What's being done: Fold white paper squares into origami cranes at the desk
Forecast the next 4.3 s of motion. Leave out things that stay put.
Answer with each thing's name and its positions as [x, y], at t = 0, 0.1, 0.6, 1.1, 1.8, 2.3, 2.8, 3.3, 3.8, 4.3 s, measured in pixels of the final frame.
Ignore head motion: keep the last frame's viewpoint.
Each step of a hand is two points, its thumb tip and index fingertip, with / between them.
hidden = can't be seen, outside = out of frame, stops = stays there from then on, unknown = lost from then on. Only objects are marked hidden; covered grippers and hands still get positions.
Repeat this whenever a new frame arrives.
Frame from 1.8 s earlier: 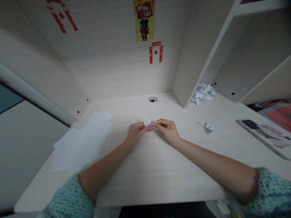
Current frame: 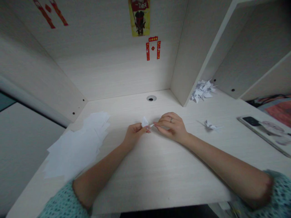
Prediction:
right hand: [157, 127]/[154, 126] [157, 127]/[154, 126] [155, 127]/[151, 125] [155, 121]/[154, 123] [154, 124]/[153, 124] stops

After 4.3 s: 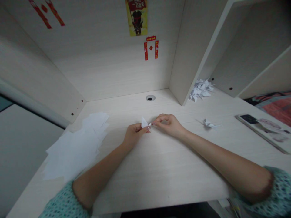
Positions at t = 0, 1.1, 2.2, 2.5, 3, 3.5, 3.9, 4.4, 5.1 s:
white origami crane: [145, 124] [148, 122] [148, 125] [147, 126] [148, 123] [150, 121] stops
left hand: [150, 128]/[149, 132] [148, 126]/[150, 132] [143, 123]/[145, 122] [143, 123]/[144, 123] [142, 122]/[143, 122] [141, 121]/[142, 121] [141, 120]/[142, 122] [141, 122]/[143, 122] [143, 124]/[144, 125]
right hand: [153, 123]/[153, 126] [154, 121]/[154, 123] [149, 130]/[153, 132] [148, 131]/[149, 130] [148, 129]/[152, 132] [149, 125]/[153, 130] [150, 123]/[153, 128] [149, 125]/[153, 130] [149, 126]/[152, 129]

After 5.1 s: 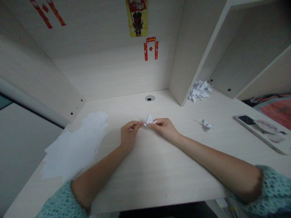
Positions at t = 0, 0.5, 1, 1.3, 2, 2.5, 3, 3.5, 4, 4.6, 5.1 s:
left hand: [142, 123]/[143, 125] [142, 123]/[143, 126] [143, 124]/[144, 126] [142, 123]/[143, 125] [143, 123]/[144, 125] [142, 123]/[143, 125] [143, 124]/[145, 125] [143, 123]/[144, 126] [145, 124]/[145, 127] [148, 126]/[149, 126] [147, 128]/[149, 127]
right hand: [148, 126]/[151, 129] [149, 124]/[151, 128] [149, 124]/[149, 128] [148, 125]/[150, 129] [148, 127]/[148, 129] [148, 126]/[150, 130] [148, 126]/[147, 128] [154, 117]/[151, 125] [152, 121]/[150, 121] [151, 125]/[149, 124] [151, 124]/[149, 122]

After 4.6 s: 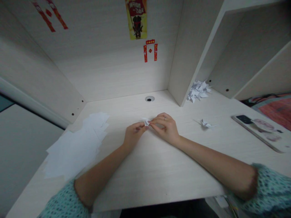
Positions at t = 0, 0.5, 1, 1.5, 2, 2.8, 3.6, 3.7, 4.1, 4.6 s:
left hand: [148, 126]/[149, 126] [147, 128]/[149, 127] [149, 128]/[150, 131] [147, 127]/[148, 132] [146, 126]/[147, 131] [143, 125]/[143, 131] [142, 124]/[143, 130] [143, 125]/[143, 131] stops
right hand: [151, 125]/[149, 124] [151, 125]/[149, 122] [150, 124]/[153, 126] [149, 125]/[150, 132] [150, 123]/[153, 131] [152, 122]/[154, 130] [153, 120]/[153, 128] [153, 120]/[154, 129] stops

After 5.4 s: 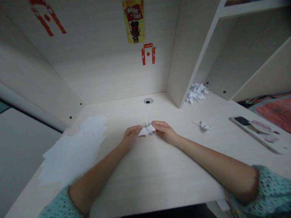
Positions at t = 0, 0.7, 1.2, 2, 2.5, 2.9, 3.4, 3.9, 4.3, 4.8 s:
white origami crane: [147, 130] [149, 130] [150, 130] [150, 130] [146, 125] [147, 128] [144, 122] [147, 125] stops
left hand: [142, 127]/[144, 136] [146, 131]/[145, 131] [148, 132]/[146, 131] [148, 132]/[146, 132] [144, 127]/[143, 126] [146, 129]/[145, 129] [142, 125]/[141, 124] [145, 128]/[143, 127] stops
right hand: [152, 125]/[155, 133] [152, 123]/[147, 125] [152, 128]/[147, 124] [154, 126]/[148, 124] [158, 123]/[152, 115] [154, 131]/[146, 129] [152, 124]/[150, 118] [147, 128]/[150, 134] [146, 132]/[149, 134] [147, 131]/[146, 134]

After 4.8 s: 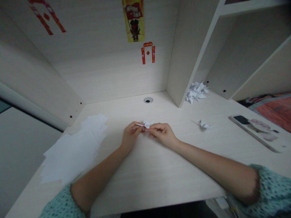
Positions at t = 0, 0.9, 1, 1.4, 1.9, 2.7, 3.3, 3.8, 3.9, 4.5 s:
white origami crane: [146, 125] [146, 125] [145, 125] [145, 123] [226, 130] [208, 126] [213, 132] stops
left hand: [145, 127]/[144, 126] [142, 126]/[141, 127] [142, 125]/[141, 127] [141, 124]/[141, 123] [146, 127]/[148, 127] [147, 128]/[148, 128] [149, 132]/[152, 132] [100, 153]/[93, 141] [96, 158]/[86, 147] [95, 161]/[95, 154]
right hand: [146, 130]/[146, 133] [152, 122]/[152, 124] [152, 122]/[152, 124] [151, 122]/[152, 123] [245, 133]/[244, 132] [224, 128]/[223, 127] [229, 142]/[220, 136] [148, 159]/[146, 156] [143, 158]/[139, 154] [145, 155]/[139, 150]

